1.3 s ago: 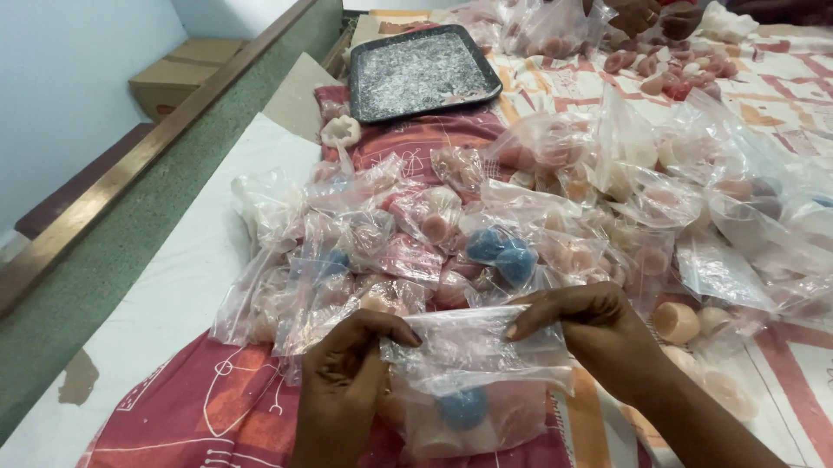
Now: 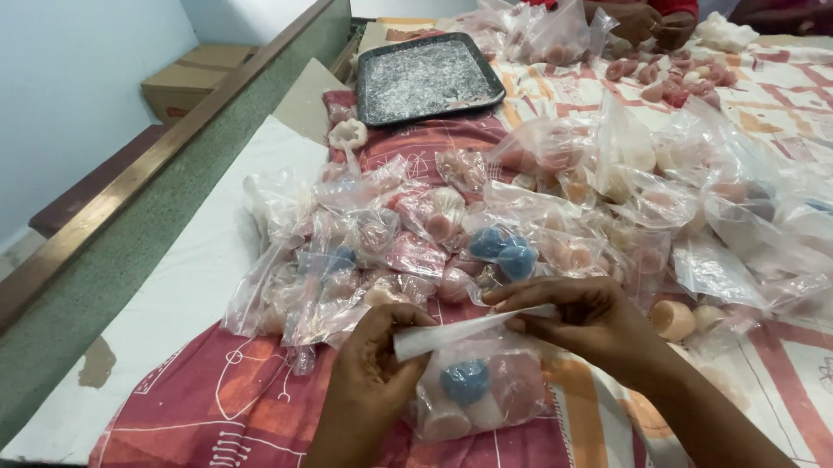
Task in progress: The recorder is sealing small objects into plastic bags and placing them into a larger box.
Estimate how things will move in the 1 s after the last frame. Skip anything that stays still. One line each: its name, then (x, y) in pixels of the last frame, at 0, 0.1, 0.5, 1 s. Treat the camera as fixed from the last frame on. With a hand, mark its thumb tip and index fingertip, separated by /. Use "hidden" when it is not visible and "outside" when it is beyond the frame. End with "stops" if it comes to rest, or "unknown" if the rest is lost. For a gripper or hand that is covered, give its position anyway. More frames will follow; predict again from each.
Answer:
left hand: (430, 353)/(426, 320) (427, 350)/(425, 326) (413, 356)/(423, 321) (402, 359)/(429, 336)
right hand: (520, 327)/(500, 302) (519, 328)/(498, 292) (517, 336)/(493, 316) (541, 347)/(497, 334)

